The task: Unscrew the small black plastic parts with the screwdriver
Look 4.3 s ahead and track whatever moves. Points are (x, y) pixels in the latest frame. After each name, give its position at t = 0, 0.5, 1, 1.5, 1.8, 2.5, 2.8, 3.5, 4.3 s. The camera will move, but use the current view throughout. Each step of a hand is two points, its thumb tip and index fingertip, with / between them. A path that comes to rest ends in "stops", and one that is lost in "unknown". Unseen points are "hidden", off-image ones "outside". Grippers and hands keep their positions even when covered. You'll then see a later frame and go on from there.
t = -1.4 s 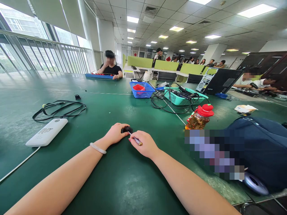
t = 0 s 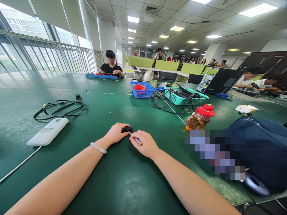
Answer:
small screwdriver: (136, 139) (136, 139) (136, 139) (136, 139) (136, 140) (132, 144) (132, 143) (134, 142) (139, 136)
right hand: (131, 139)/(131, 142) (131, 139)/(131, 142) (132, 139)/(131, 140) (133, 139)/(131, 141) (133, 140)/(132, 143) (134, 148)/(131, 146) (133, 146)/(131, 145) (133, 142)/(131, 144) (135, 136)/(133, 139)

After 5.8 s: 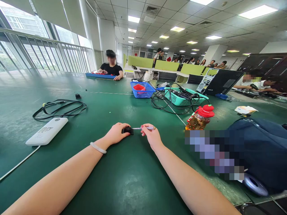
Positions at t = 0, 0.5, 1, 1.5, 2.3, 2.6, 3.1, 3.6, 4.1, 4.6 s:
right hand: (141, 125)/(141, 128) (141, 125)/(142, 127) (144, 123)/(148, 124) (146, 122)/(148, 124) (146, 122)/(149, 124) (145, 122)/(149, 125) (145, 124)/(147, 127) (146, 126)/(147, 126) (138, 132)/(137, 129) (138, 130)/(138, 131)

